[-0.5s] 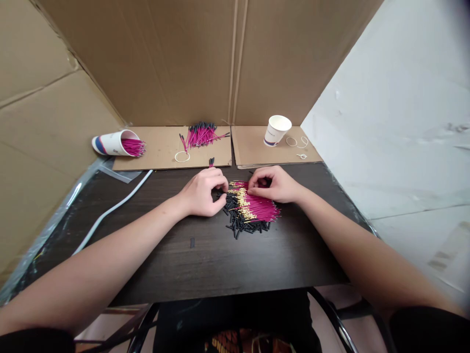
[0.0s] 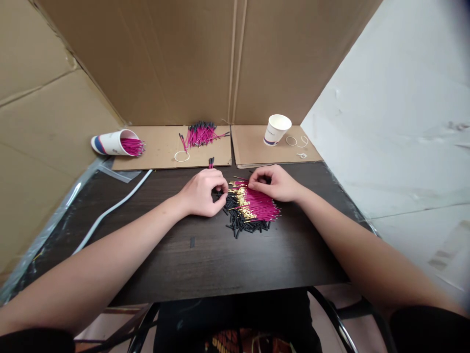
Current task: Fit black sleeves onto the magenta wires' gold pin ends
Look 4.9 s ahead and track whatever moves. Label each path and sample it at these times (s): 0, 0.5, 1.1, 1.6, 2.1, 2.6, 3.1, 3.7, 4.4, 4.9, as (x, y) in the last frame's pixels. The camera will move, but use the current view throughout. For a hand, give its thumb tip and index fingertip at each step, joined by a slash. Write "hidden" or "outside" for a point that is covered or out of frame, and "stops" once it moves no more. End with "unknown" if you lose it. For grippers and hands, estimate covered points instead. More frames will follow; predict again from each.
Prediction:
magenta wire with gold pin: (247, 186) (246, 185) (248, 181) (245, 177) (245, 178) (245, 179) (244, 179) stops
left hand: (225, 195)/(224, 196) (224, 195)/(224, 196) (232, 187)/(232, 187) (233, 181)/(236, 177) (234, 182)/(236, 179) (234, 183)/(237, 180) (234, 183)/(238, 180) stops
right hand: (248, 186)/(251, 190) (248, 186)/(251, 190) (247, 180)/(251, 184) (248, 176)/(248, 179) (248, 178)/(248, 182) (247, 178)/(248, 182) (247, 179)/(248, 183) (246, 182)/(247, 185) (244, 183)/(245, 187) (244, 183)/(244, 188)

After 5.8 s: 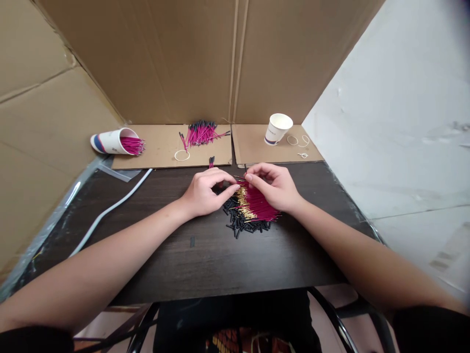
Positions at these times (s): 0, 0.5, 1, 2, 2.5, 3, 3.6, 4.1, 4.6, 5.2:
magenta wire with gold pin: (245, 176) (243, 177) (211, 165) (211, 167) hidden hidden hidden hidden hidden hidden
small black sleeve: (242, 176) (248, 170) (209, 156) (211, 159) hidden hidden hidden hidden hidden hidden
left hand: (238, 187)/(236, 187) (237, 188)/(236, 193) (211, 170)/(209, 178) (211, 176)/(209, 181) (216, 180)/(215, 179) (226, 188)/(224, 188) (229, 182)/(228, 184) (233, 182)/(236, 176) (233, 183)/(237, 181) (234, 184)/(239, 184)
right hand: (244, 177)/(246, 180) (243, 179)/(244, 183) (250, 175)/(250, 173) (249, 180)/(248, 179) (248, 191)/(248, 189) (247, 187)/(248, 190) (248, 180)/(249, 183) (247, 179)/(247, 183) (246, 181)/(247, 185) (248, 185)/(246, 187)

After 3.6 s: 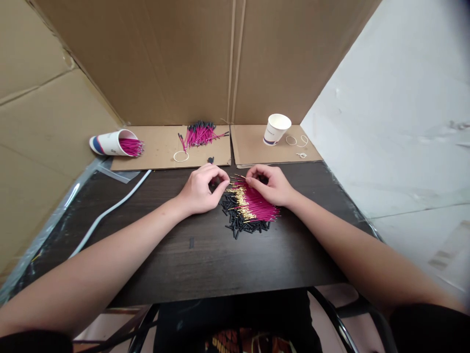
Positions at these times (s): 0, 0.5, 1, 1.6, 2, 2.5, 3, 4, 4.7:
small black sleeve: (230, 179) (236, 175) (237, 179) (238, 182) (238, 182) (238, 183) (238, 182) (238, 183) (247, 167)
left hand: (228, 183)/(227, 184) (232, 183)/(235, 177) (232, 184)/(236, 181) (233, 185)/(238, 184) (234, 186)/(238, 185) (234, 187)/(239, 186) (233, 187)/(238, 184) (235, 186)/(238, 185) (237, 189)/(235, 188)

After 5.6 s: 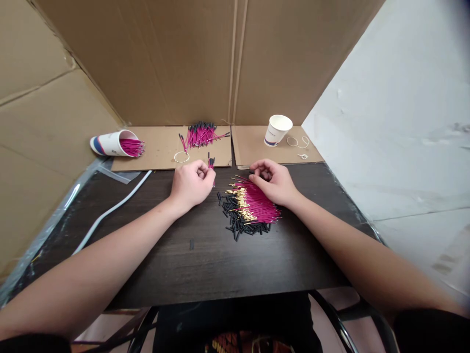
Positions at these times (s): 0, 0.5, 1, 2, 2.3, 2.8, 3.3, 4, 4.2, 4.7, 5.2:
magenta wire with gold pin: hidden hidden hidden (247, 183) (250, 183) (256, 162) (259, 167) (260, 168) (259, 168) (242, 184) (240, 185)
left hand: (210, 173)/(208, 181) (211, 177)/(207, 183) (212, 178)/(207, 184) (228, 196)/(226, 195) (227, 196)/(226, 197) (230, 192)/(226, 196) (230, 191)/(227, 195) (230, 188)/(229, 190) (230, 188)/(229, 189) (239, 192)/(239, 186) (238, 194)/(239, 193)
right hand: (250, 177)/(251, 171) (250, 179)/(250, 176) (249, 181)/(250, 182) (253, 182)/(254, 186) (255, 182)/(255, 185) (261, 168)/(253, 170) (255, 173)/(253, 178) (255, 174)/(254, 179) (256, 174)/(254, 179) (246, 185)/(243, 188) (243, 189)/(240, 191)

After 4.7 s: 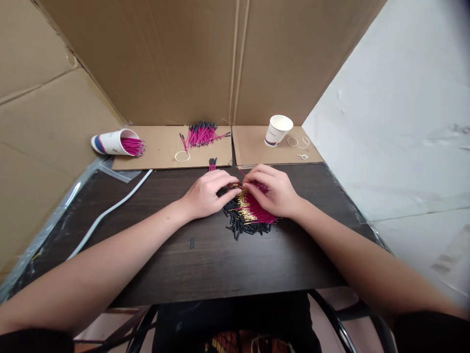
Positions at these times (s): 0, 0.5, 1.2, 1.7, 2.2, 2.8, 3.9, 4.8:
magenta wire with gold pin: (243, 183) (241, 184) (246, 169) (248, 168) (246, 169) (244, 171) stops
left hand: (239, 191)/(240, 186) (239, 193)/(240, 192) (226, 171)/(227, 175) (225, 169)/(226, 174) (227, 172)/(227, 176) (229, 175)/(230, 178) (230, 175)/(231, 179) (232, 181)/(231, 178)
right hand: (247, 184)/(244, 187) (244, 188)/(241, 190) (253, 174)/(249, 174) (255, 168)/(254, 168) (254, 169)/(253, 169) (253, 170)/(253, 170) stops

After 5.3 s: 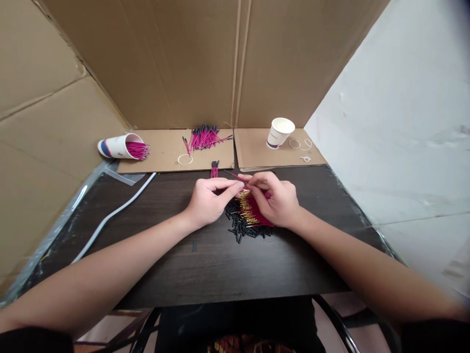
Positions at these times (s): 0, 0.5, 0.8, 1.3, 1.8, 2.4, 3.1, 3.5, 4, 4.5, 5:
magenta wire with gold pin: (242, 179) (232, 177) (211, 165) (214, 170) hidden hidden hidden hidden hidden hidden hidden
small black sleeve: (233, 175) (223, 171) (208, 157) (214, 163) hidden hidden hidden hidden hidden hidden hidden
magenta wire with gold pin: hidden hidden hidden (256, 181) (256, 182) (259, 173) (258, 165) (256, 164) (256, 166) (250, 169) (249, 170)
left hand: (243, 185)/(244, 194) (238, 179)/(238, 186) (212, 170)/(210, 177) (215, 177)/(212, 182) (216, 176)/(212, 182) (231, 188)/(232, 187) (233, 203)/(227, 200) (231, 199)/(228, 200) (233, 200)/(231, 201) (233, 171)/(233, 172) (233, 171)/(233, 171)
right hand: (251, 189)/(248, 186) (246, 194)/(240, 187) (254, 180)/(255, 172) (256, 179)/(259, 180) (257, 182)/(260, 184) (261, 175)/(263, 179) (258, 166)/(256, 168) (257, 167)/(255, 167) (256, 168)/(254, 168) (254, 171)/(250, 170) (254, 172)/(249, 173)

